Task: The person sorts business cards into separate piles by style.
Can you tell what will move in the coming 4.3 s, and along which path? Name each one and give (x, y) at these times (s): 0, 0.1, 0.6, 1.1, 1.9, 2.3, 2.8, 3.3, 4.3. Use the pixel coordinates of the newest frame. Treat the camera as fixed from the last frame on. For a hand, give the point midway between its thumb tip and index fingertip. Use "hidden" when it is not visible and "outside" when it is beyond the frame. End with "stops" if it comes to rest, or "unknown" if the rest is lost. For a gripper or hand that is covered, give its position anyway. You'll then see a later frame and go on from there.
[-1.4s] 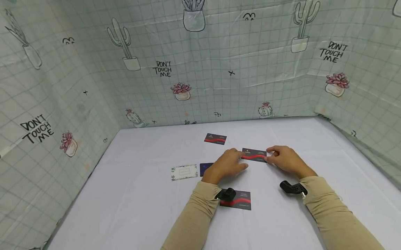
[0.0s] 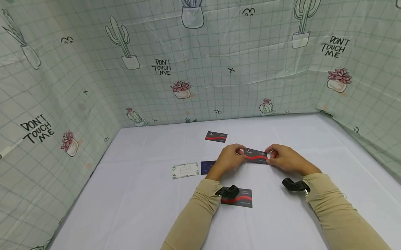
gray business card with red wave: (256, 156) (256, 156) (257, 156) (253, 152) (246, 156) (245, 157) (243, 160) (241, 162) (242, 163)
left hand: (245, 151) (245, 151) (245, 150) (240, 147) (235, 152) (234, 154) (233, 156) stops
right hand: (266, 156) (266, 156) (265, 156) (263, 150) (257, 152) (256, 154) (253, 156) stops

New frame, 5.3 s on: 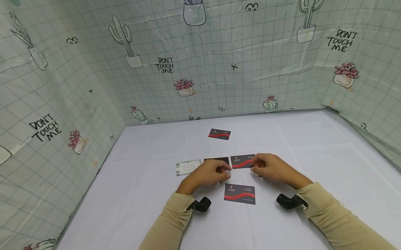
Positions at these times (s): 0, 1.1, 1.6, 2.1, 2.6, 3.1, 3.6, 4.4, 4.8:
gray business card with red wave: (240, 194) (240, 194) (239, 190) (239, 186) (238, 177) (239, 166) (241, 162) (242, 156) (245, 154)
left hand: (232, 173) (229, 187) (228, 184) (227, 180) (226, 171) (228, 162) (230, 159) (231, 155) (234, 151)
right hand: (252, 167) (248, 192) (247, 188) (247, 182) (246, 173) (247, 162) (250, 155) (253, 151) (256, 149)

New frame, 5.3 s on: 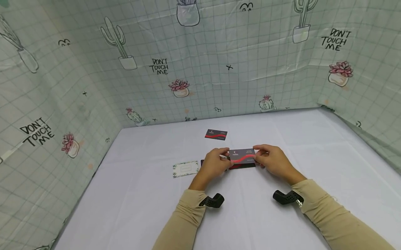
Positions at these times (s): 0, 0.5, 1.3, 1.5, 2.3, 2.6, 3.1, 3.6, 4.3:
left hand: (232, 155) (231, 157) (231, 160) (233, 160) (234, 161) (233, 159) (221, 147) (213, 145) (213, 141)
right hand: (254, 152) (254, 153) (253, 155) (253, 155) (252, 156) (251, 155) (248, 147) (235, 140) (227, 135)

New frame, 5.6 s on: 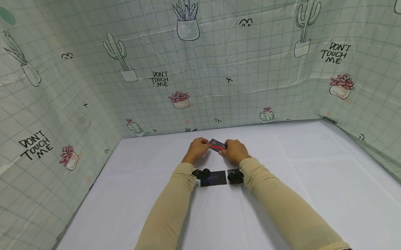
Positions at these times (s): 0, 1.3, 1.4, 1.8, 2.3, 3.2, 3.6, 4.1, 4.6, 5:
gray business card with red wave: (218, 146) (218, 148) (218, 149) (220, 146) (222, 148) (230, 161) (232, 161) (236, 162) (238, 165) (241, 169)
left hand: (210, 143) (208, 146) (209, 145) (211, 143) (212, 144) (219, 157) (221, 157) (226, 160) (229, 163) (231, 165)
right hand: (223, 149) (227, 149) (228, 147) (231, 144) (232, 144) (240, 155) (242, 155) (245, 156) (248, 158) (250, 161)

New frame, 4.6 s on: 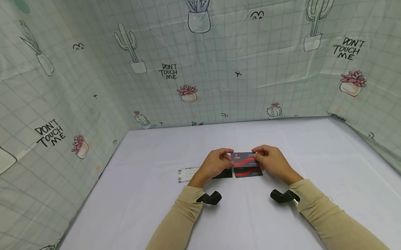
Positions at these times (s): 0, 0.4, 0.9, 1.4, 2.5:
gray business card with red wave: (244, 160) (247, 163) (247, 163) (247, 166) (247, 168)
left hand: (235, 157) (237, 159) (239, 162) (239, 165) (239, 168)

